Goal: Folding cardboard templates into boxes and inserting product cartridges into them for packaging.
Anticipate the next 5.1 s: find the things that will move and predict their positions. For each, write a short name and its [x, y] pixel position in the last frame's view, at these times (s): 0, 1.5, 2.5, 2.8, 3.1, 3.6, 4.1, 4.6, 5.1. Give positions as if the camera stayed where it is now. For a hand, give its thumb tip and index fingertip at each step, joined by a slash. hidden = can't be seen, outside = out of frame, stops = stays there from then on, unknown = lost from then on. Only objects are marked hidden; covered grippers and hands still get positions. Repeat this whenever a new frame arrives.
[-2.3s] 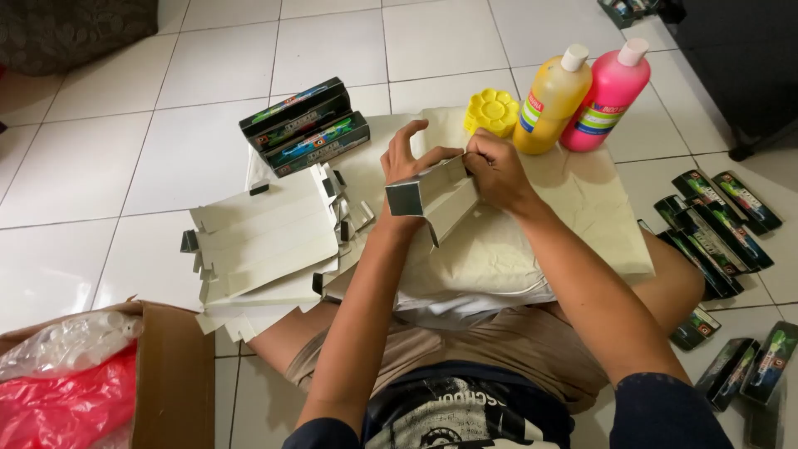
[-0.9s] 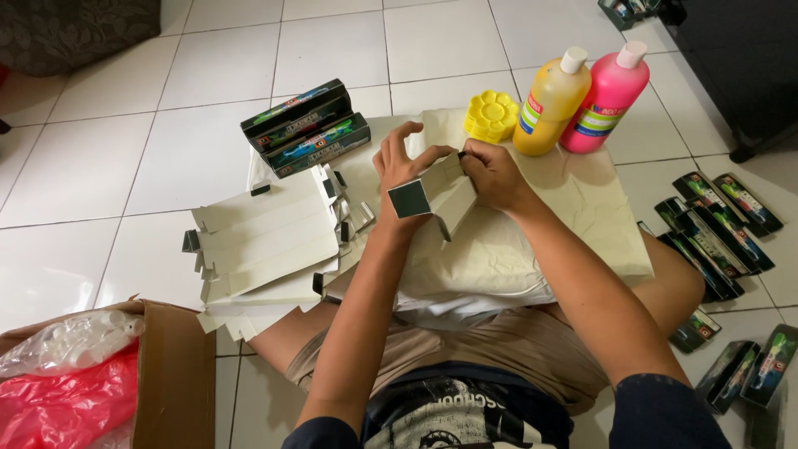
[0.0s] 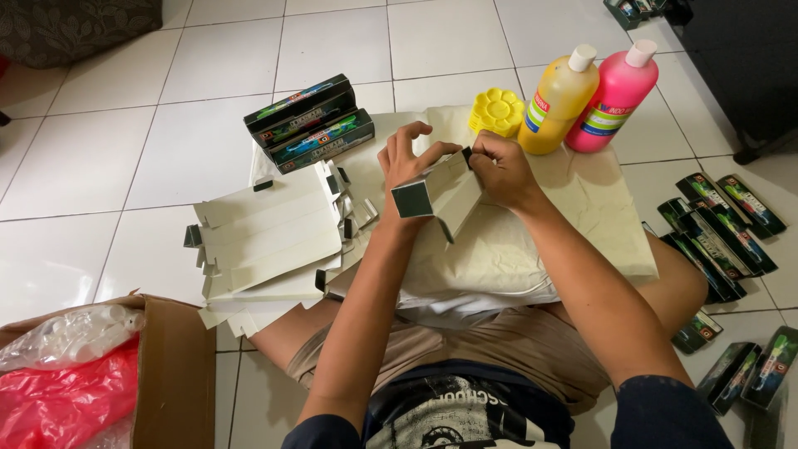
black printed cardboard box with white interior: [439, 195] [491, 176] [487, 195] [490, 195] [488, 201] [486, 208] [488, 198] [497, 203] [498, 206]
left hand: [465, 168]/[457, 151] [407, 139]/[413, 122] [443, 178]/[445, 158] [442, 193]/[439, 164] [431, 192]/[425, 157] [450, 202]/[433, 196] [452, 201]/[445, 191] [460, 213]/[450, 192] [460, 216]/[460, 200]
right hand: [473, 158]/[476, 170] [495, 181]/[483, 122] [545, 191]/[563, 172] [539, 202]/[552, 178] [543, 199]/[554, 183] [542, 201]/[552, 199] [536, 201]/[551, 202] [513, 214]/[534, 183] [512, 221]/[525, 190]

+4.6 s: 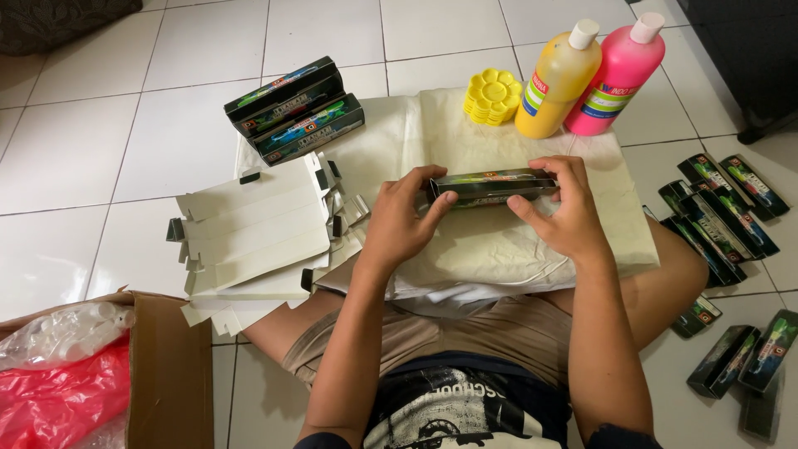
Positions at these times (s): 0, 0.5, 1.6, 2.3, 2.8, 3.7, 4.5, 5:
black printed cardboard box with white interior: [491, 187] [492, 190] [491, 196] [495, 189] [471, 170] [465, 152] [465, 158] [458, 172]
left hand: [452, 198]/[443, 177] [453, 201]/[452, 184] [459, 216]/[467, 198] [456, 201]/[459, 195] [412, 173]/[403, 159] [412, 171]/[403, 161] [417, 171]/[404, 180] [411, 179]/[401, 172]
right hand: [508, 198]/[530, 166] [506, 205]/[520, 173] [525, 200]/[525, 191] [513, 199]/[522, 172] [503, 178]/[533, 160] [505, 175]/[527, 147] [523, 170]/[531, 169] [501, 190]/[511, 156]

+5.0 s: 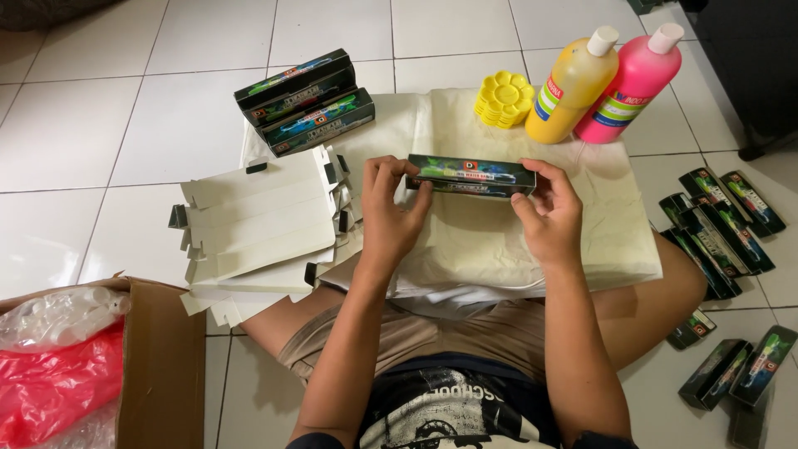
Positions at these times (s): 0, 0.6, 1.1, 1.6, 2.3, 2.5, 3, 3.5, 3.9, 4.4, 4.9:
black printed cardboard box with white interior: [471, 176] [729, 171] hidden hidden hidden hidden hidden hidden hidden hidden hidden
black printed cardboard box template with white interior: [259, 213] [259, 213] [259, 213] [259, 213] [260, 212] [256, 212] [511, 136] [526, 181] [486, 195] [451, 165] [457, 175]
left hand: [425, 181]/[415, 174] [435, 190]/[429, 181] [437, 192]/[434, 188] [435, 199]/[433, 209] [448, 195]/[444, 197] [451, 198]/[445, 197] [417, 180]/[425, 170] [401, 197]/[428, 160] [447, 217]/[432, 165] [448, 196]/[434, 209] [437, 194]/[353, 146]
right hand: [513, 196]/[525, 162] [719, 227]/[767, 232] [765, 281]/[749, 289] [337, 229]/[335, 230] [295, 249]/[297, 239] [278, 230]/[272, 229] [490, 179]/[491, 184] [480, 202]/[483, 194] [477, 206]/[478, 200] [480, 241]/[473, 209] [469, 225]/[469, 199]

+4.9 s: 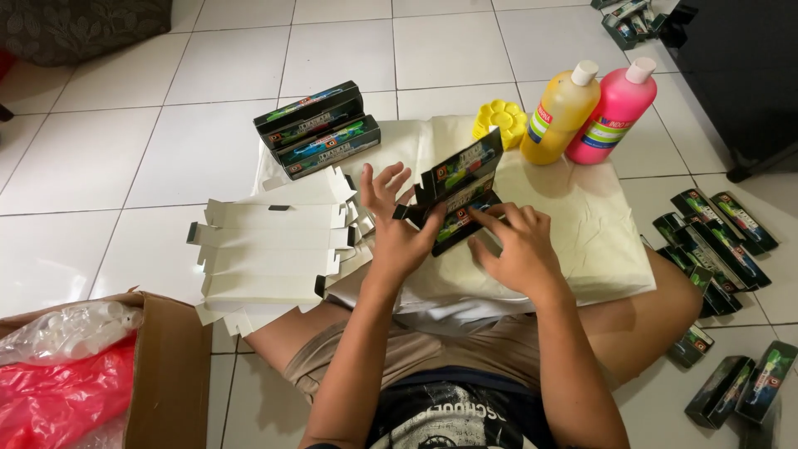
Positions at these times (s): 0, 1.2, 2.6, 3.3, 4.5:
left hand: [441, 207]/[364, 162] [460, 237]/[452, 220] [445, 222]/[440, 219] [443, 228]/[446, 224] [446, 222]/[440, 214]
right hand: [471, 238]/[471, 213] [479, 228]/[485, 224] [517, 223]/[515, 197] [483, 232]/[482, 221] [467, 225]/[466, 221]

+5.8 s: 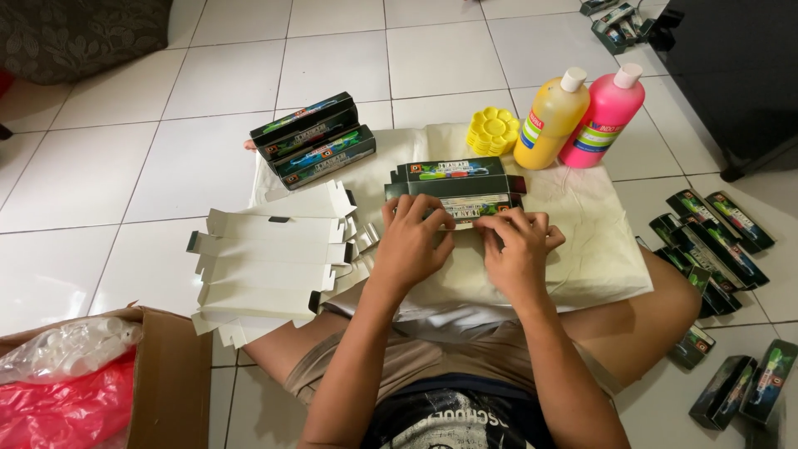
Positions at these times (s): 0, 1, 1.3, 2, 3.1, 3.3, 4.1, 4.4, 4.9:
left hand: [446, 233]/[447, 228] [432, 228]/[442, 215] [433, 225]/[439, 218] [424, 222]/[439, 219] [453, 230]/[454, 227] [454, 231]/[456, 229] [458, 235]/[453, 232] [449, 230]/[450, 227] [440, 224]/[448, 225]
right hand: [483, 225]/[476, 225] [502, 222]/[494, 218] [498, 222]/[496, 215] [513, 220]/[497, 216] [483, 230]/[475, 227] [476, 234]/[472, 234] [479, 229]/[478, 232] [480, 227]/[483, 227] [488, 223]/[488, 223]

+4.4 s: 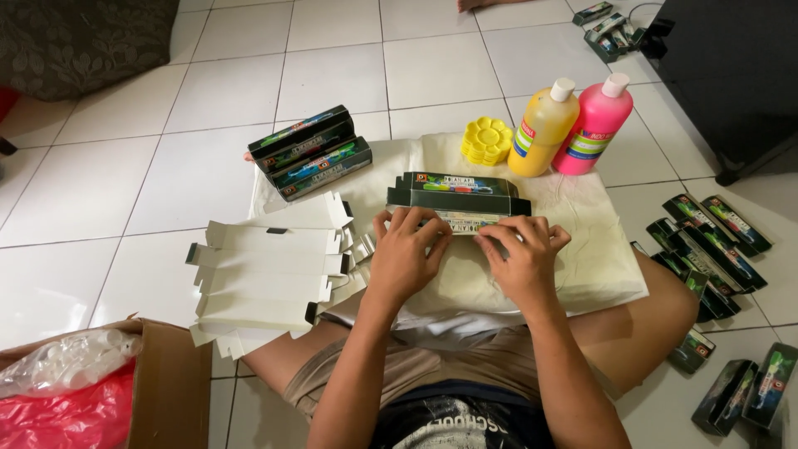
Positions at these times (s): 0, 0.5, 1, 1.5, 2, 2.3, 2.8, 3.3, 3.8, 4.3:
left hand: [446, 237]/[447, 234] [437, 231]/[445, 232] [427, 228]/[450, 222] [440, 230]/[447, 227] [449, 236]/[448, 234] [448, 237]/[448, 234] [447, 237]/[447, 233] [440, 238]/[442, 241] [452, 248]/[454, 244] [443, 238]/[444, 235]
right hand: [476, 234]/[480, 233] [484, 229]/[484, 229] [510, 224]/[501, 219] [495, 233]/[479, 232] [478, 235]/[476, 235] [474, 238]/[474, 235] [478, 237]/[476, 234] [476, 239]/[478, 235] [468, 245]/[468, 246] [478, 232]/[480, 234]

